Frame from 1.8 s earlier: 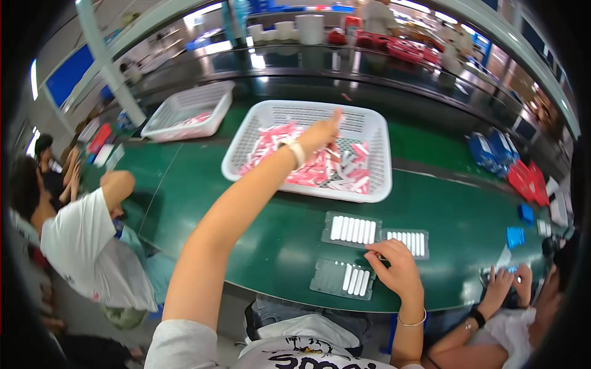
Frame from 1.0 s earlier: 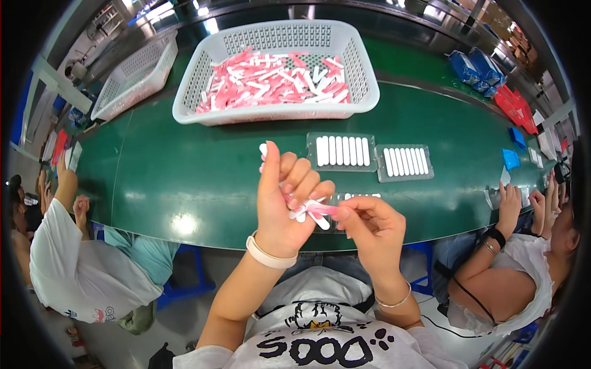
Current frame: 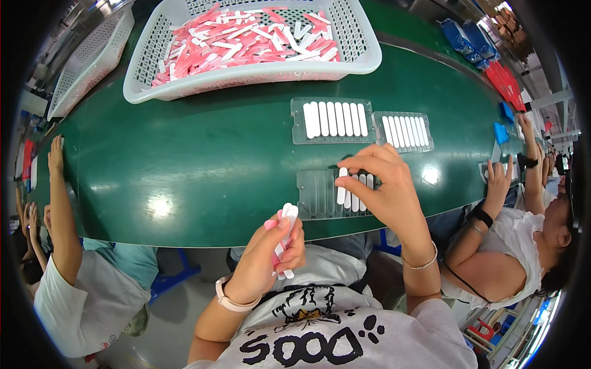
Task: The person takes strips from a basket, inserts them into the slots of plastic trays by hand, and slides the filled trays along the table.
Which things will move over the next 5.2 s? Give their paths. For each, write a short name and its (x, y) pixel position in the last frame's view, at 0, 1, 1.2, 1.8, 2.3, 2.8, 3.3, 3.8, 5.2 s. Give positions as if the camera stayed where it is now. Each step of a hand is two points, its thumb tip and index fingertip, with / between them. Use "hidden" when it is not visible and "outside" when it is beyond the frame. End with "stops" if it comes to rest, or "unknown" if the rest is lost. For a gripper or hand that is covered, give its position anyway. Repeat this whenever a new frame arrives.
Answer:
bunch of pink and white strips: (285, 235) (303, 234) (298, 235) (291, 235) (289, 233) (265, 232) (267, 233) (260, 240) (301, 239)
left hand: (287, 217)/(293, 241) (314, 230)/(320, 248) (316, 233)/(319, 247) (315, 230)/(313, 241) (314, 228)/(314, 238) (288, 224)/(289, 233) (292, 225)/(293, 234) (283, 233)/(288, 245) (299, 234)/(307, 212)
right hand: (341, 182)/(347, 171) (339, 240)/(338, 229) (348, 255)/(344, 250) (348, 268)/(354, 271) (341, 268)/(349, 262) (336, 181)/(343, 173) (328, 211)/(331, 191) (341, 179)/(332, 175) (307, 193)/(314, 159)

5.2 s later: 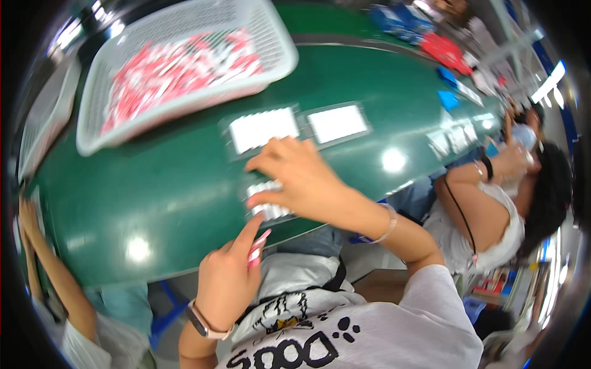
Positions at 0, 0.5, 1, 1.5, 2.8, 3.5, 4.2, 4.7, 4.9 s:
clear slotted plastic tray: (271, 200) (256, 193) (308, 175) (357, 158) (378, 132) stops
left hand: (255, 245)/(256, 222) (239, 214)/(243, 221) (174, 175)/(191, 163) (213, 167)/(204, 150) (229, 81)/(250, 87) (224, 141)/(246, 148) (279, 155)/(280, 159) (262, 160)/(277, 180) (248, 162)/(265, 180)
right hand: (253, 205)/(250, 172) (263, 222)/(266, 176) (249, 205)/(253, 164) (363, 186)/(375, 142) (268, 162)/(301, 104) (259, 142)/(250, 126) (250, 143)/(246, 137) (280, 186)/(268, 186) (276, 213)/(265, 193)

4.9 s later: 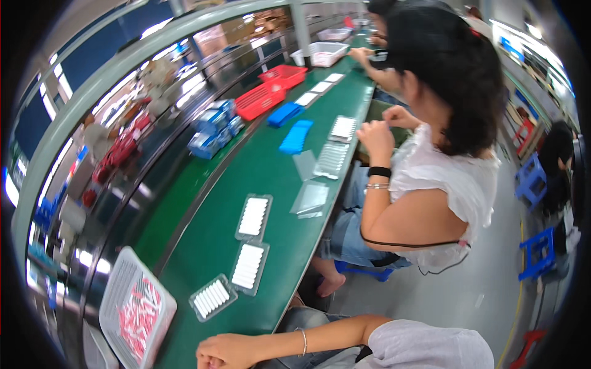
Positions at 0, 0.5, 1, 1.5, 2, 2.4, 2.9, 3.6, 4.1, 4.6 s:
bunch of pink and white strips: hidden outside outside outside outside outside outside (221, 367) (220, 364) (224, 368)
clear slotted plastic tray: hidden hidden hidden hidden (252, 324) (228, 339) stops
pink and white strip: hidden hidden hidden hidden hidden hidden hidden hidden (234, 320) (234, 335)
left hand: (197, 348)/(208, 353) (188, 364)/outside (181, 362)/outside outside outside outside (218, 368)/(226, 364) (221, 362)/(230, 359) (219, 357)/(233, 361) (221, 365)/(227, 364)
right hand: outside/(205, 363) outside/(176, 368) (295, 194)/(282, 190) (348, 156)/(325, 148) (273, 333)/(229, 309) (224, 328)/(208, 314) (223, 320)/(209, 305) (230, 331)/(213, 315) (242, 323)/(236, 321) (245, 349)/(233, 340)

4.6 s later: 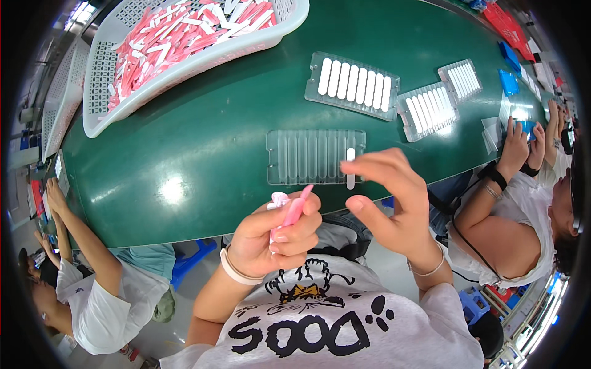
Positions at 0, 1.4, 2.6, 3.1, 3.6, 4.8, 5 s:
bunch of pink and white strips: (288, 210) (279, 189) (284, 209) (264, 205) (275, 225) (281, 217) (284, 217)
pink and white strip: (351, 168) (353, 152) hidden (349, 151) (349, 151) hidden hidden
left hand: (283, 200)/(305, 208) (293, 184)/(307, 187) (310, 205)/(311, 217) (273, 191)/(301, 181) (299, 218)/(312, 234) (294, 218)/(301, 199) (295, 216)/(306, 204)
right hand: (346, 199)/(348, 176) (356, 180)/(358, 159) (330, 179)/(327, 171) (336, 183)/(330, 174) (314, 223)/(302, 211) (308, 198)/(313, 192) (307, 205)/(312, 199)

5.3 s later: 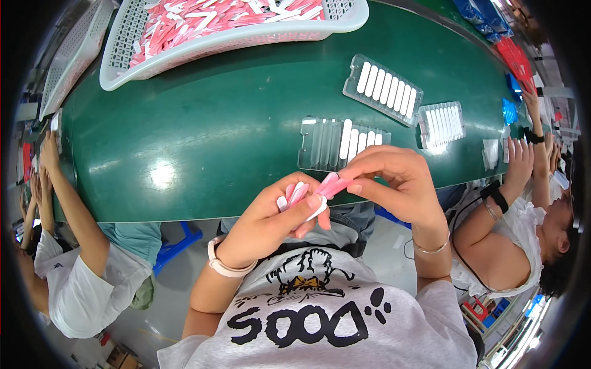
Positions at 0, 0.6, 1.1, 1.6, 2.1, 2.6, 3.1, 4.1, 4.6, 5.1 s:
bunch of pink and white strips: (300, 196) (281, 195) (288, 194) (279, 196) (276, 189) (285, 192) (316, 198) (295, 188) (285, 183) (199, 142)
clear slotted plastic tray: (344, 146) (344, 146) (344, 146) (344, 146) (344, 146) (344, 146) (344, 146) (353, 149) (368, 159) (328, 106)
left hand: (317, 195)/(323, 196) (297, 190)/(304, 194) (307, 192)/(319, 186) (291, 190)/(311, 188) (291, 181)/(302, 189) (300, 188)/(307, 204) (301, 198)/(313, 185) (288, 197)/(300, 186) (282, 189)/(289, 178) (203, 147)/(206, 127)
right hand: (348, 181)/(345, 176) (340, 134)/(347, 116) (344, 133)/(345, 131) (316, 196)/(316, 180) (326, 174)/(328, 168) (317, 211)/(311, 203) (322, 129)/(329, 120) (331, 181)/(342, 157) (344, 180)/(356, 150) (299, 123)/(304, 57)

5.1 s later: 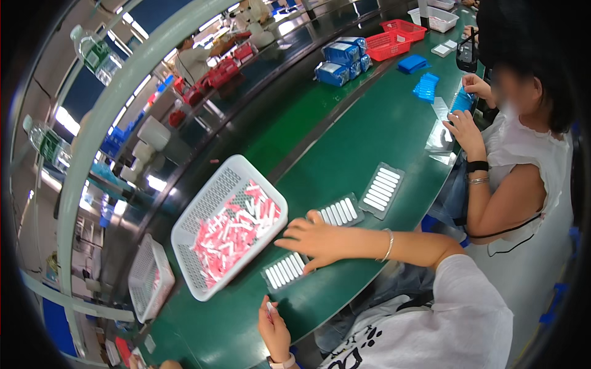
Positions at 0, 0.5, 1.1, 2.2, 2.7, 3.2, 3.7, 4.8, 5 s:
clear slotted plastic tray: (338, 214) (344, 230) (364, 201) stops
clear slotted plastic tray: (286, 270) (332, 248) stops
left hand: (274, 310)/(270, 300) (289, 287)/(290, 281) (323, 289)/(325, 287) (354, 320)/(352, 317) (348, 318)/(346, 316) (349, 317)/(346, 315) (354, 318)/(351, 317) (379, 295)/(376, 292) (362, 297)/(358, 295)
right hand: (312, 269)/(286, 240) (351, 248)/(324, 222) (350, 297)/(349, 287) (312, 336)/(309, 332) (330, 333)/(334, 330) (326, 328)/(333, 326) (325, 326)/(333, 326) (431, 335)/(439, 329) (431, 330)/(440, 330)

